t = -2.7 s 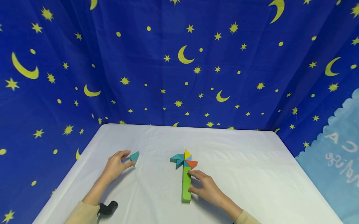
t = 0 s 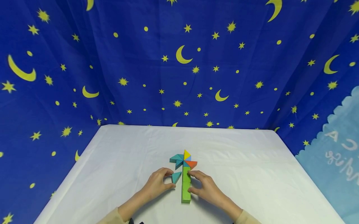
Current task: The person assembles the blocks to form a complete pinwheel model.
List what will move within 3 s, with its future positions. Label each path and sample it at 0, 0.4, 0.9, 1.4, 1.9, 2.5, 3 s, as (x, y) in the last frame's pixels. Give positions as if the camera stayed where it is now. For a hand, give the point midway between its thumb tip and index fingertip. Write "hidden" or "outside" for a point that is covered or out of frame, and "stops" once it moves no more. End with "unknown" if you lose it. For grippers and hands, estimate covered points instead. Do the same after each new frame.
teal triangular block: (176, 177) (176, 178) (177, 174) (179, 170) stops
left hand: (173, 180) (173, 179) (175, 178) (178, 173) stops

